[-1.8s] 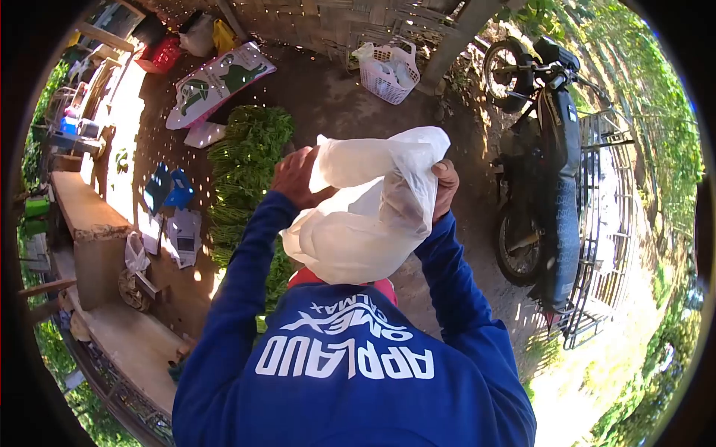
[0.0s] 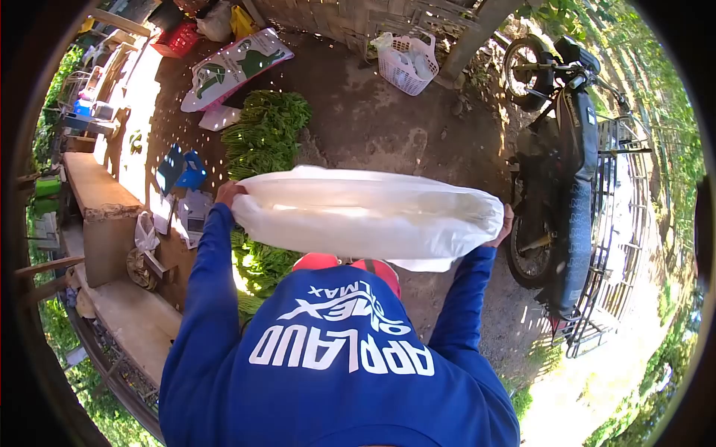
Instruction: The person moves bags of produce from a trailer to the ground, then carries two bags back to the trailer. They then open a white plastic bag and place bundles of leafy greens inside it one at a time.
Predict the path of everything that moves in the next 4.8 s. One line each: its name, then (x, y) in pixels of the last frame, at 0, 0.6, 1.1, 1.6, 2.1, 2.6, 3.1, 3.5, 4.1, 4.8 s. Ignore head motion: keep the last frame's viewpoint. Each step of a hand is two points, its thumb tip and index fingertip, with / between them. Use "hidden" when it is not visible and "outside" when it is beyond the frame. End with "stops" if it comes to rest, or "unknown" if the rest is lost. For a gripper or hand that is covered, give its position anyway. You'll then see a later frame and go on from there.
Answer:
white plastic bag: (367, 216) (381, 208) (396, 193) (354, 158) (326, 134) (316, 151) (322, 167) (316, 207) (304, 268) (323, 266)
left hand: (246, 185)/(248, 184) (327, 210)/(318, 179) (326, 162)/(329, 161) (283, 140)/(296, 138) (297, 144)/(307, 142) (276, 167)/(284, 169) (273, 189)/(281, 188) (279, 225)/(283, 225) (276, 278)/(283, 282) (284, 299)/(285, 301)
right hand: (497, 206)/(482, 196) (463, 166)/(433, 161) (505, 159)/(475, 156) (419, 178)/(390, 172) (348, 156)/(349, 157) (351, 139)/(348, 143) (375, 161)/(363, 148) (351, 177)/(350, 179) (326, 243)/(330, 245) (341, 253)/(340, 250)

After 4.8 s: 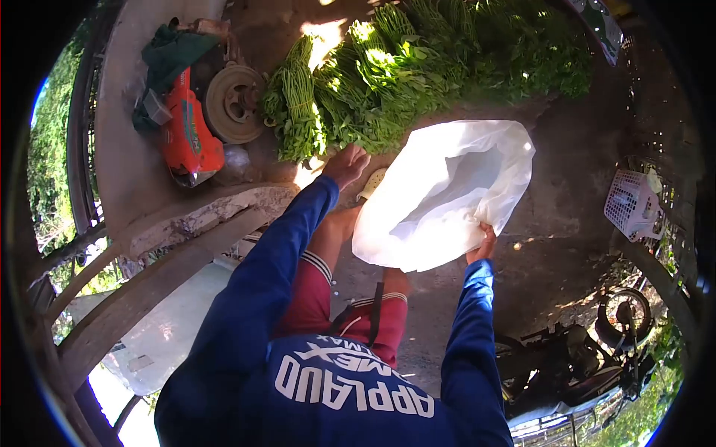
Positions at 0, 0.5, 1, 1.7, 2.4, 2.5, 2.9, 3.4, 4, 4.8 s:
white plastic bag: (445, 196) (429, 173) (443, 176) (446, 182) (447, 172) (446, 169) (442, 214) (478, 173) (464, 184) (461, 191)
bundle of leafy greens: (295, 117) (295, 117) (298, 105) (291, 120) (284, 132) (280, 128) (422, 154) (442, 190) (423, 184) (441, 175)
left hand: (368, 156)/(361, 156) (319, 123)/(317, 115) (305, 105)/(310, 98) (303, 109)/(302, 105) (259, 129)/(262, 129) (252, 133)/(257, 133) (376, 157)/(383, 160) (418, 206)/(418, 195) (417, 183)/(413, 181) (444, 181)/(433, 172)
right hand: (486, 226)/(481, 216) (466, 214)/(459, 209) (454, 214)/(457, 212) (461, 217)/(465, 214) (469, 216)/(465, 211) (462, 212)/(464, 209) (464, 214)/(460, 213) (496, 204)/(488, 202) (440, 231)/(437, 223) (480, 249)/(470, 246)

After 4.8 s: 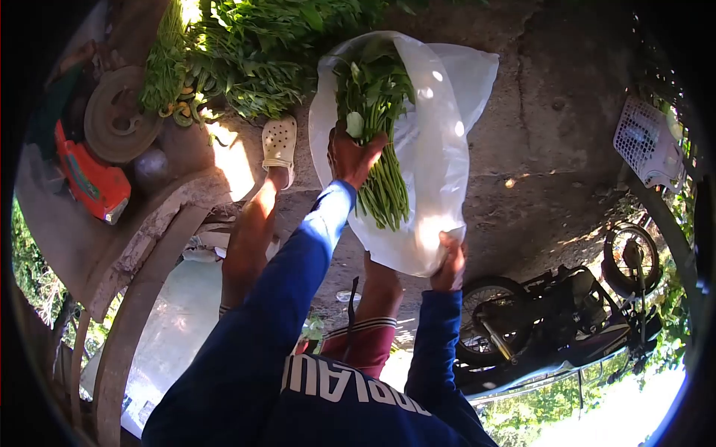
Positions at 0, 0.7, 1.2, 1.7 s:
white plastic bag: (414, 145) (406, 158) (427, 163) (422, 144)
bundle of leafy greens: (373, 129) (407, 133) (408, 146) (417, 152)
left hand: (380, 137)/(361, 124) (402, 165)/(387, 139) (396, 168)/(394, 143) (393, 177)/(407, 159)
right hand: (453, 239)/(438, 232) (488, 130)/(474, 135) (525, 171)/(525, 148) (501, 195)/(503, 174)

